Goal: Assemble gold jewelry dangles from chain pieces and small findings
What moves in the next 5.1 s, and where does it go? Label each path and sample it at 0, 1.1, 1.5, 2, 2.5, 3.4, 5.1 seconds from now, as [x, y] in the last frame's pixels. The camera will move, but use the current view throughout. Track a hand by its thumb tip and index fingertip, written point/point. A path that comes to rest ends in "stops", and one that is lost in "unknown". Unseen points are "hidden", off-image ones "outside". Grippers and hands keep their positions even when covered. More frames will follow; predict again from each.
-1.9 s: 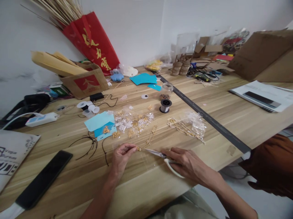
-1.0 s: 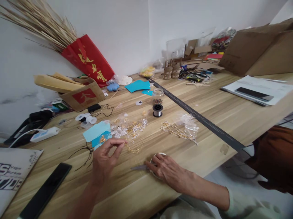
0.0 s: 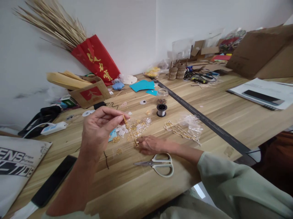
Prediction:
gold beaded chain strand: [131, 132] [131, 137] [127, 146] [129, 153] [128, 153] [140, 141] [125, 144]
left hand: [124, 117]/[123, 115] [121, 120]/[120, 120] [114, 139]/[113, 138] [115, 162]/[115, 163] [114, 165]/[119, 160] [142, 150]/[145, 152] [132, 143]/[137, 142]
right hand: [142, 152]/[140, 152] [140, 150]/[140, 149] [144, 146]/[144, 146] [147, 143]/[148, 146] [147, 142]/[147, 141] [155, 143]/[155, 143] [160, 167]/[159, 165]

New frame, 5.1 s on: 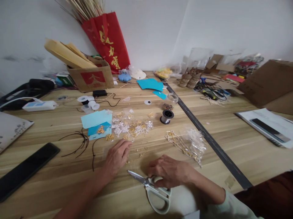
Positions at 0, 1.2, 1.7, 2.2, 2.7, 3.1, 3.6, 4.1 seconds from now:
left hand: [128, 147]/[133, 147] [141, 166]/[146, 172] [128, 143]/[131, 142] [133, 143]/[131, 150] [132, 140]/[131, 147] [148, 134]/[148, 126] [143, 128]/[141, 132] [131, 131]/[130, 135]

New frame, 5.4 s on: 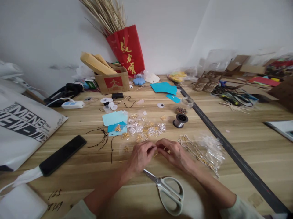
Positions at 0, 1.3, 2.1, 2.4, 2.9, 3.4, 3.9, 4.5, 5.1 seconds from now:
left hand: [155, 148]/[157, 150] [156, 148]/[158, 150] [153, 147]/[155, 150] [152, 149]/[153, 152] [151, 150]/[152, 153] [146, 142]/[146, 144] [152, 145]/[154, 146] [153, 147]/[154, 151] [156, 152]/[154, 160]
right hand: [159, 149]/[156, 149] [161, 150]/[158, 148] [160, 148]/[158, 150] [159, 149]/[156, 150] [159, 149]/[157, 151] [161, 153]/[161, 156] [167, 156]/[166, 157] [172, 155]/[172, 155] [157, 158]/[157, 157]

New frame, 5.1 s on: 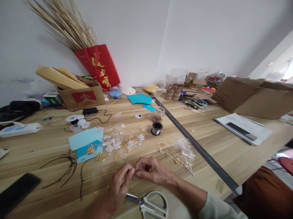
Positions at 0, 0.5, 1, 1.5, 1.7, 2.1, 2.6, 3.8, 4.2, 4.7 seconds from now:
left hand: [134, 169]/[133, 179] [126, 171]/[129, 176] [142, 138]/[145, 131] [156, 129]/[161, 126] [158, 127]/[161, 125] [141, 126]/[143, 124] [131, 140]/[134, 141] [135, 138]/[137, 139] [136, 138]/[137, 140] [138, 137]/[138, 139]
right hand: [136, 176]/[136, 174] [135, 178]/[134, 179] [142, 188]/[139, 191] [151, 212]/[152, 218] [155, 212]/[156, 216] [157, 196]/[152, 198] [141, 174]/[141, 176] [142, 171]/[141, 174] [146, 153]/[145, 156] [146, 154]/[145, 156]

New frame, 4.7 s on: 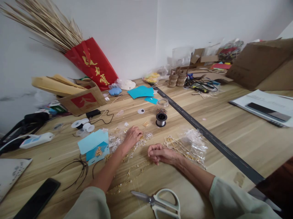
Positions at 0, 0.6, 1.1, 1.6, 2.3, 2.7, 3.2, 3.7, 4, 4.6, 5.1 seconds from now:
small gold finding: hidden hidden [136, 138] [134, 154] [137, 158] [138, 159] [139, 158] [139, 159] [138, 156] hidden hidden
left hand: [142, 135]/[143, 137] [140, 137]/[141, 139] [137, 138]/[137, 140] [135, 155]/[133, 156] [138, 160]/[136, 160] [139, 161]/[137, 159] [139, 161]/[138, 160] [139, 161]/[137, 160] [138, 158]/[138, 157] [137, 158]/[140, 162] [141, 162]/[145, 163]
right hand: [150, 154]/[150, 156] [150, 154]/[150, 156] [148, 153]/[149, 154] [144, 157]/[145, 159] [143, 160]/[144, 164] [144, 163]/[145, 167] [146, 164]/[146, 167] [146, 164]/[146, 167] [146, 162]/[147, 165] [146, 158]/[148, 163] [149, 146]/[151, 150]

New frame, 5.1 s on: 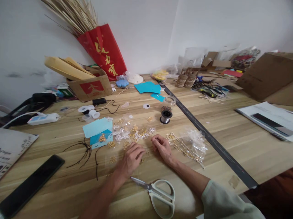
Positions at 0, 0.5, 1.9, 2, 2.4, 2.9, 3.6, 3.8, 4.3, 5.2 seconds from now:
left hand: [143, 152]/[147, 153] [149, 168]/[151, 169] [138, 148]/[142, 150] [138, 148]/[142, 149] [138, 147]/[141, 148] [143, 146]/[141, 144] [141, 142]/[140, 144] [141, 142]/[141, 144] [142, 144]/[143, 144] [140, 145]/[141, 142]
right hand: [153, 138]/[153, 143] [153, 138]/[153, 142] [152, 138]/[151, 141] [152, 139]/[151, 141] [152, 138]/[151, 140] [149, 142]/[147, 145] [146, 142]/[144, 144] [144, 145]/[141, 140] [145, 144]/[144, 146] [145, 145]/[143, 147]

